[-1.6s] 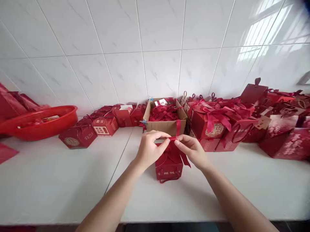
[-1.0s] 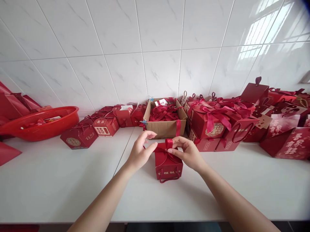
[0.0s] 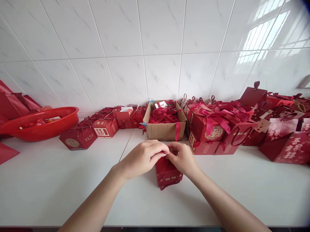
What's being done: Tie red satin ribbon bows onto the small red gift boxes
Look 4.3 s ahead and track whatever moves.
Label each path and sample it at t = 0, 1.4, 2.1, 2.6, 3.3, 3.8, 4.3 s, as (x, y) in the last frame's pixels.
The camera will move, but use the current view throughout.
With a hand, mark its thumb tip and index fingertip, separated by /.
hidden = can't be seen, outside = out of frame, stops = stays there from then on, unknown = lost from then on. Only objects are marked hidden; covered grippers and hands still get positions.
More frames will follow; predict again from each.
small red gift box with cord handles: (169, 171) (166, 170) (167, 171) (170, 173) (163, 169) (168, 175) (168, 174)
red satin ribbon: (168, 155) (166, 150) (167, 151) (168, 152) (168, 152) (173, 159) (172, 161)
left hand: (163, 153)/(168, 156) (168, 153)/(166, 150) (164, 151)/(166, 152) (164, 149)/(163, 143) (163, 152)/(165, 151) (169, 157)/(172, 157) (164, 157)/(163, 159)
right hand: (166, 151)/(164, 153) (170, 150)/(169, 149) (168, 152)/(167, 155) (169, 153)/(169, 161) (173, 153)/(173, 149) (174, 153)/(182, 160) (177, 155)/(181, 159)

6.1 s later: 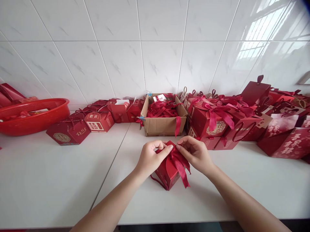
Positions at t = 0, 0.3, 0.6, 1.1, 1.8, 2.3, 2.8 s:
red satin ribbon: (174, 153) (175, 153) (176, 154) (174, 155) (170, 155) (170, 154) (167, 155)
left hand: (171, 147)/(160, 156) (173, 150)/(157, 156) (173, 151)/(156, 156) (173, 153)/(156, 155) (167, 144)/(167, 153) (160, 139)/(161, 155) (163, 143)/(167, 149)
right hand: (178, 147)/(178, 147) (178, 145)/(179, 147) (180, 144)/(181, 146) (179, 144)/(182, 146) (182, 142)/(181, 145) (186, 138)/(185, 145) (169, 156)/(168, 157)

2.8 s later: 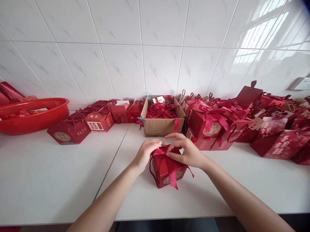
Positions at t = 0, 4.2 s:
small red gift box with cord handles: (169, 168) (246, 144)
left hand: (162, 142)/(166, 148) (80, 137)/(46, 130)
right hand: (168, 155)/(167, 156) (220, 187)/(216, 170)

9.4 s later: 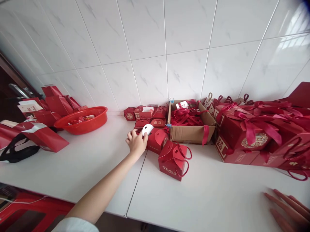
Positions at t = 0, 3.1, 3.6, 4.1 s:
red gift box with double-happiness label: hidden (119, 123) (111, 159) (152, 152)
dark red gift box with round gold emblem: hidden (107, 131) (86, 162) (129, 153)
left hand: (145, 134)/(145, 134) (112, 118)/(112, 120) (93, 158)/(96, 156) (144, 144)/(145, 146)

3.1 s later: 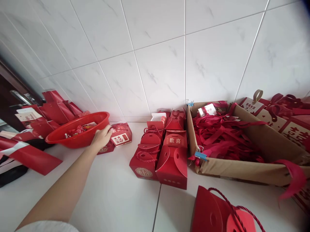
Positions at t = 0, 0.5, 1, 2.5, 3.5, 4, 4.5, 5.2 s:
red gift box with gold emblem and cord handles: (220, 216) (220, 216) (220, 216) (260, 231) (259, 231) (260, 231) outside outside
red gift box with double-happiness label: (121, 134) (102, 212) (174, 213) (173, 208) stops
dark red gift box with round gold emblem: (105, 146) (55, 227) (129, 218) (133, 198) stops
left hand: (112, 129)/(112, 131) (66, 220)/(72, 214) (159, 203)/(160, 200) outside unknown

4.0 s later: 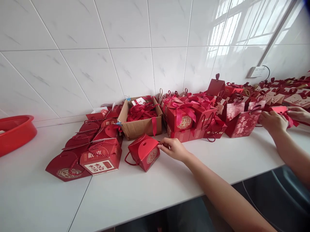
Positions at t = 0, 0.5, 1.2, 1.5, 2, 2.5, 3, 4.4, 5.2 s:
red satin ribbon: (154, 125) (154, 125) (154, 125) (153, 127) (170, 132) (199, 139) (172, 141) (169, 149) (161, 157)
right hand: (159, 146)/(161, 148) (166, 154)/(161, 155) (160, 136)/(159, 139) (152, 131)/(155, 135) unknown

